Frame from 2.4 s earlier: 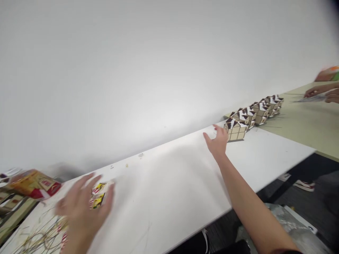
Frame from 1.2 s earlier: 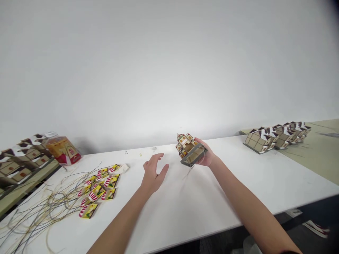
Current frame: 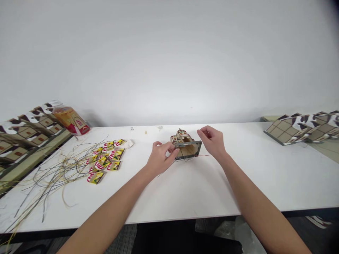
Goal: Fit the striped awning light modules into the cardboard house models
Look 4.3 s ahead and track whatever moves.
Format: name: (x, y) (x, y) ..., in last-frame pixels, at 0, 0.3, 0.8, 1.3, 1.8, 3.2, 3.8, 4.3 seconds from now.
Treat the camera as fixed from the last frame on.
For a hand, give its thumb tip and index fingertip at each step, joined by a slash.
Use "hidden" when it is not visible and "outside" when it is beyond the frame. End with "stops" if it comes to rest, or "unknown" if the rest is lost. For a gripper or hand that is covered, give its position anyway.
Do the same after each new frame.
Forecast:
striped awning light module with wires: (128, 144) (128, 144) (128, 144) (128, 144) hidden (203, 178) (203, 178) (200, 172)
left hand: (176, 149)/(172, 154) (177, 151)/(174, 156) (177, 152)/(174, 155) (153, 143)/(153, 141) (127, 145)/(131, 143) (200, 189)/(202, 189) (201, 190)/(204, 186) (199, 185)/(202, 179)
right hand: (198, 133)/(201, 138) (184, 157)/(188, 162) (185, 158)/(186, 162) (191, 163)/(190, 167) (186, 164)/(189, 167) (207, 135)/(207, 136) (201, 132)/(202, 134) (208, 129)/(206, 130)

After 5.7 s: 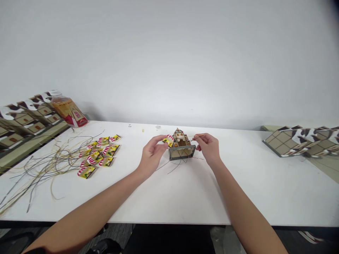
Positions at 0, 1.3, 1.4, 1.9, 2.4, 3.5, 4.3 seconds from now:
striped awning light module with wires: (169, 141) (176, 150) (175, 149) (176, 148) (181, 154) (168, 146) (164, 145)
left hand: (168, 144)/(167, 137) (173, 155)/(176, 147) (172, 153)/(174, 145) (172, 149)/(175, 144) (176, 152)/(181, 150) (165, 147)/(166, 143) (159, 141)/(165, 144)
right hand: (195, 136)/(195, 137) (191, 138)/(194, 136) (193, 136)/(196, 134) (179, 139)/(180, 140) (177, 144)/(176, 141) (185, 150)/(181, 144) (176, 152)/(173, 145)

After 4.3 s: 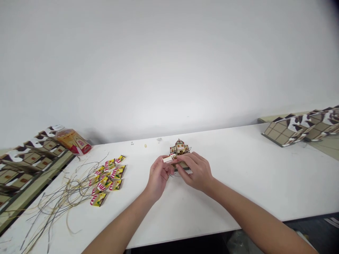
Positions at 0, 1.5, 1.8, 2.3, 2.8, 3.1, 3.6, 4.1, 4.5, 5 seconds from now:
striped awning light module with wires: (168, 159) (178, 165) (184, 163) (198, 143) (201, 140) (201, 140) (189, 148) (180, 151) stops
left hand: (163, 157)/(169, 158) (173, 165)/(174, 167) (175, 169)/(176, 165) (175, 165)/(171, 162) (171, 172)/(173, 166) (185, 204)/(183, 211) (185, 248)/(203, 245) unknown
right hand: (180, 164)/(177, 159) (175, 169)/(179, 160) (180, 166)/(181, 156) (192, 146)/(193, 139) (197, 139)/(196, 134) (196, 140)/(195, 133) (187, 152)/(187, 137) (180, 157)/(178, 148) (184, 152)/(182, 147) (184, 154)/(185, 156)

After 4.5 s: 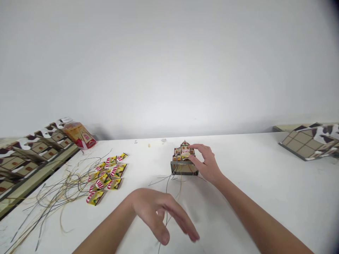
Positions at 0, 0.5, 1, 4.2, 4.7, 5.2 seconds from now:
striped awning light module with wires: (185, 153) (185, 154) (185, 154) (184, 159) stops
left hand: outside/(200, 242) (173, 165)/(176, 159) (175, 165)/(179, 163) unknown
right hand: (191, 155)/(188, 149) (190, 157)/(191, 160) (189, 156)/(191, 153) stops

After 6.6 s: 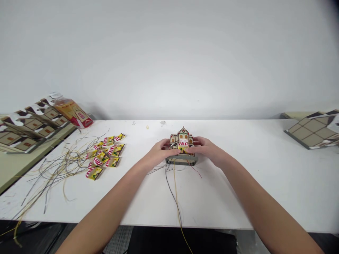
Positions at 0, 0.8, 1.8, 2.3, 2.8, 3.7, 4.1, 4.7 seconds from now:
cardboard house model with brown and white roof: (182, 147) (180, 141) stops
left hand: (182, 150)/(177, 143) (181, 156)/(172, 130) (179, 153)/(173, 132) (180, 152)/(174, 132) (181, 153)/(174, 132) stops
right hand: (186, 149)/(186, 142) (183, 155)/(187, 131) (183, 155)/(185, 133) (182, 155)/(185, 132) (182, 155)/(186, 133) (185, 153)/(184, 132) (185, 152)/(185, 132) (183, 153)/(187, 127)

